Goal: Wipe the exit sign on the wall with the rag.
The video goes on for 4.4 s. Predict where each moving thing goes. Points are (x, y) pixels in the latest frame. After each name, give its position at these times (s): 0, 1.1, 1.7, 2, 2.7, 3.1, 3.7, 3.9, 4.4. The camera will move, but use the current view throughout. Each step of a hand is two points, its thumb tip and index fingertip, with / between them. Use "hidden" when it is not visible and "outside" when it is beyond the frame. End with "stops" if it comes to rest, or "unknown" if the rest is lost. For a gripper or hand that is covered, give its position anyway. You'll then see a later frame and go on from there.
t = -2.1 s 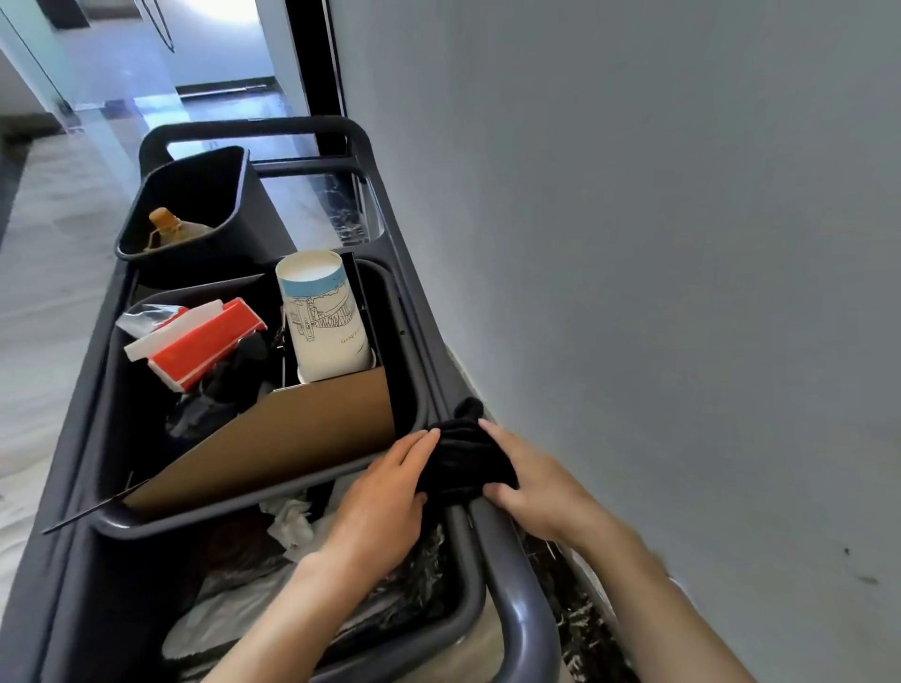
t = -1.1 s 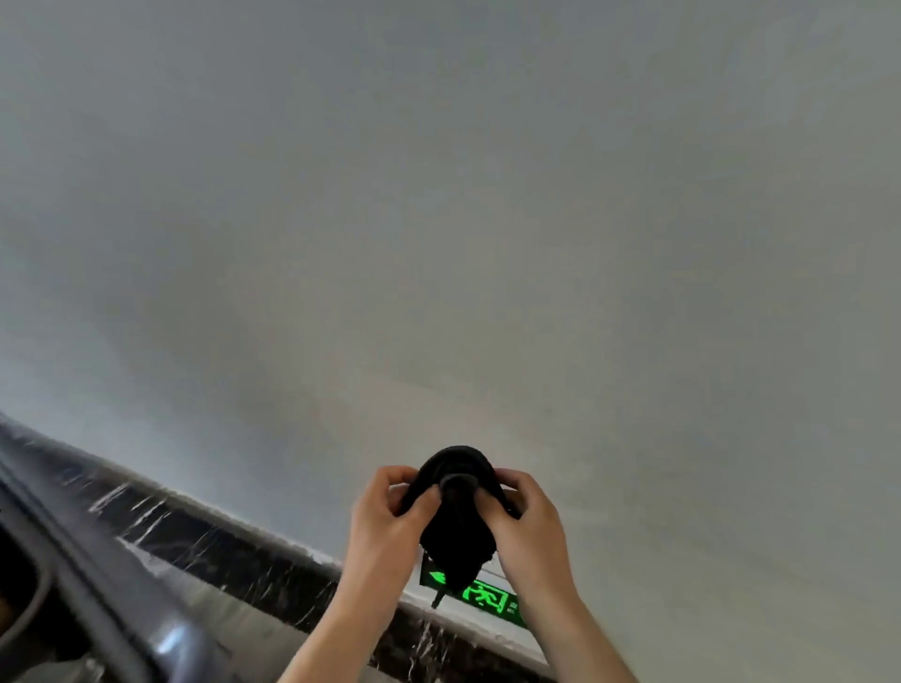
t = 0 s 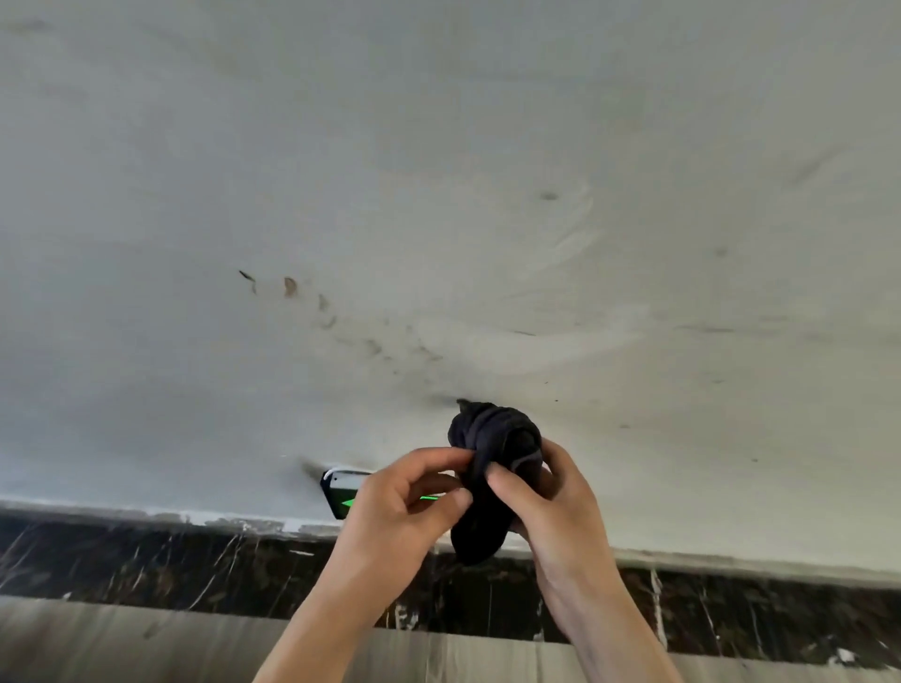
dark cloth rag: (491, 469) (469, 503) (350, 488) (349, 487) (385, 490) (415, 492) (460, 495) (465, 496) (487, 500)
left hand: (457, 492)/(480, 454) (427, 402)/(454, 367) (426, 397)/(456, 367) stops
right hand: (486, 471)/(502, 437) (458, 517)/(478, 478) (360, 525)/(345, 480) (355, 521)/(343, 475) (399, 519)/(388, 481) (431, 521)/(423, 484) (465, 538)/(467, 489) (471, 537)/(473, 489) (483, 534)/(496, 490)

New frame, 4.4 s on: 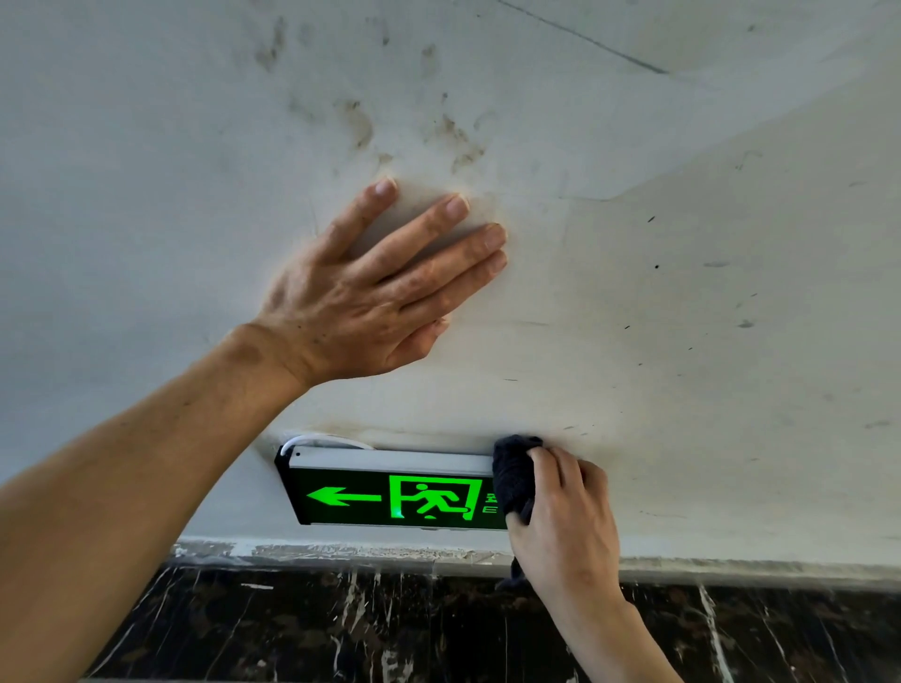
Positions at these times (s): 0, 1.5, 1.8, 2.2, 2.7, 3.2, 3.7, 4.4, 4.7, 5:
dark cloth rag: (517, 480) (599, 504) (599, 505) (592, 512) (567, 561) (563, 584) (520, 581) (449, 565) (422, 564) (386, 565)
right hand: (513, 529)/(529, 464) (588, 508)/(614, 453) (592, 510)/(606, 455) (595, 519)/(603, 464) (570, 551)/(569, 506) (563, 581)/(548, 537) (531, 576)/(533, 552) (462, 562)/(473, 530) (434, 563)/(445, 529) (399, 563)/(406, 528)

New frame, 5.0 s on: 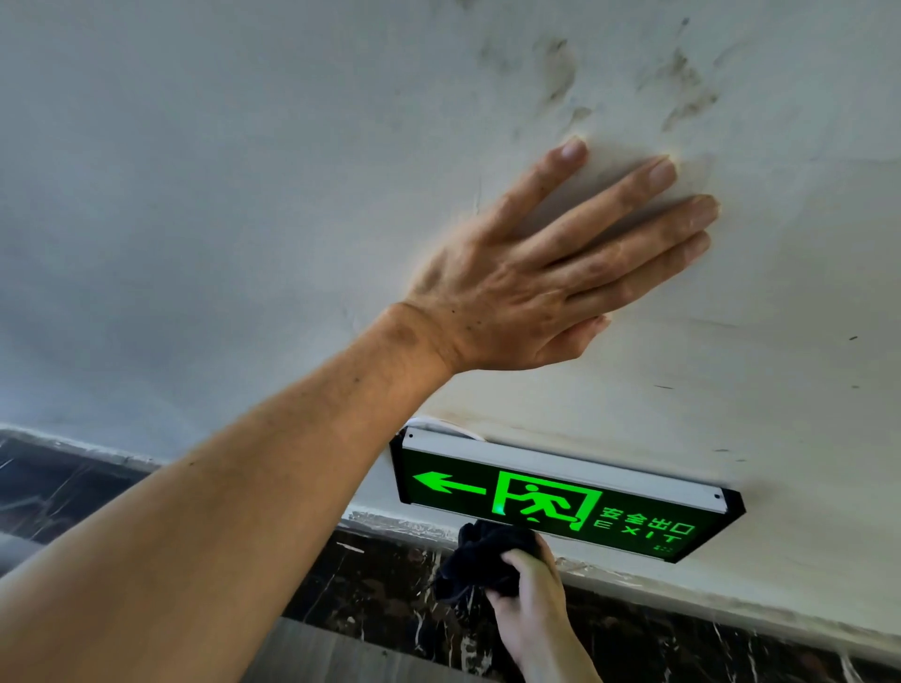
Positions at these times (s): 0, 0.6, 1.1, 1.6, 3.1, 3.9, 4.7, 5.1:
dark cloth rag: (483, 559) (421, 549) (387, 544) (467, 585) (575, 513) (407, 490) (402, 514) (407, 519)
right hand: (496, 560)/(505, 525) (430, 553)/(439, 515) (395, 548)/(398, 510) (463, 600)/(473, 552) (544, 518)/(575, 494) (410, 517)/(405, 464) (406, 544)/(405, 492) (412, 544)/(413, 498)

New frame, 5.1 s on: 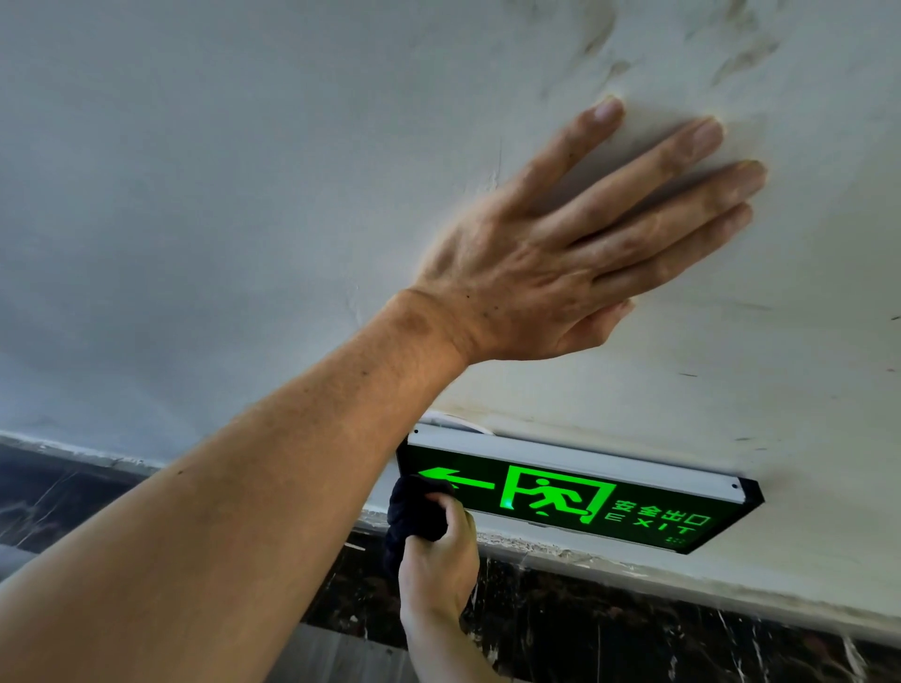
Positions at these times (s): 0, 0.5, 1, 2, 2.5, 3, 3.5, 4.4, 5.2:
dark cloth rag: (414, 517) (469, 527) (536, 540) (646, 555) (662, 545) (626, 528) (532, 612) (603, 635) (447, 578)
left hand: (617, 251)/(707, 168) (620, 255)/(712, 165) (621, 258)/(714, 162) (614, 259)/(714, 160) (621, 257)/(716, 161) (618, 256)/(716, 162) (612, 271)/(724, 177) (584, 616)/(580, 549) (395, 530)/(461, 513)
right hand: (421, 542)/(420, 495) (478, 552)/(482, 506) (545, 572)/(552, 524) (658, 558)/(675, 558) (668, 542)/(688, 537) (606, 545)/(644, 508) (544, 638)/(545, 541) (586, 617)/(606, 572) (611, 304)/(649, 180)

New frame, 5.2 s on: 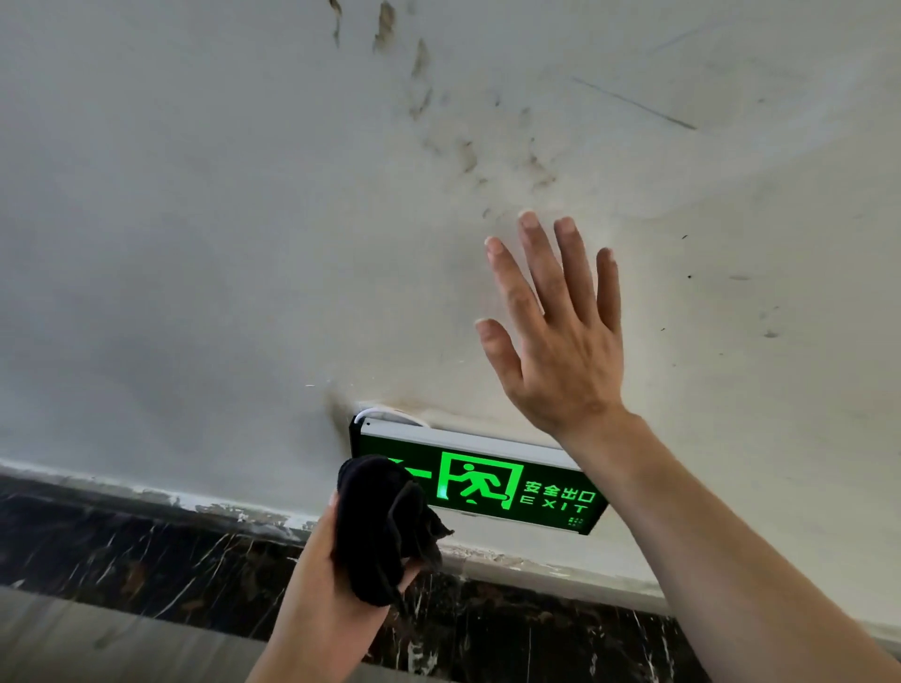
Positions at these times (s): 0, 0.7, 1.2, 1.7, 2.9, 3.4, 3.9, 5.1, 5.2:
dark cloth rag: (384, 527) (300, 419) (329, 440) (333, 465) (398, 574) (449, 539) (503, 525) hidden hidden
left hand: (346, 489)/(398, 478) (319, 440)/(284, 407) (334, 455)/(326, 425) (330, 487)/(333, 449) (389, 570)/(395, 556) (433, 523)/(441, 498) (480, 520)/(493, 496) unknown
right hand: (490, 311)/(505, 240) (492, 297)/(499, 236) (494, 298)/(502, 236) (493, 298)/(501, 235) (487, 305)/(499, 236) (500, 495)/(496, 426) (514, 541)/(529, 497) unknown

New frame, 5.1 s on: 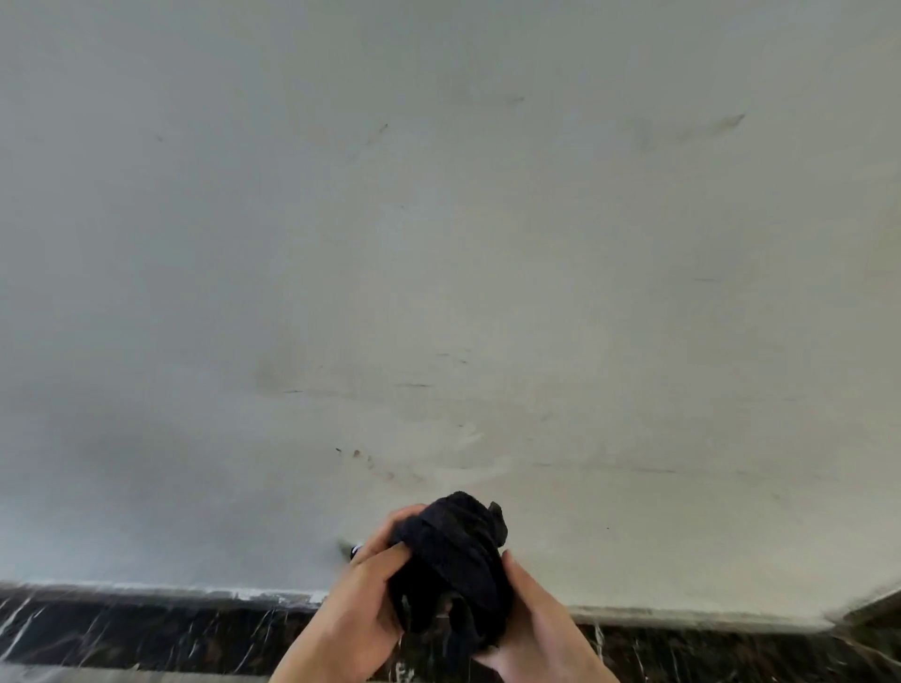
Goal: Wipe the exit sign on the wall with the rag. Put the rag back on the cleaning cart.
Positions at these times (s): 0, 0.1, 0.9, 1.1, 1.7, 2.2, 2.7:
dark cloth rag: (452, 569) (450, 572) (440, 571) (415, 575) (199, 608) outside outside
left hand: (418, 545)/(437, 517) (408, 544)/(429, 518) (375, 601)/(410, 523) (378, 586)/(388, 527) (127, 640)/(150, 600) outside outside
right hand: (492, 553)/(449, 549) (484, 574)/(461, 552) (487, 578)/(484, 539) (452, 587)/(453, 531) (248, 578)/(237, 544) outside outside

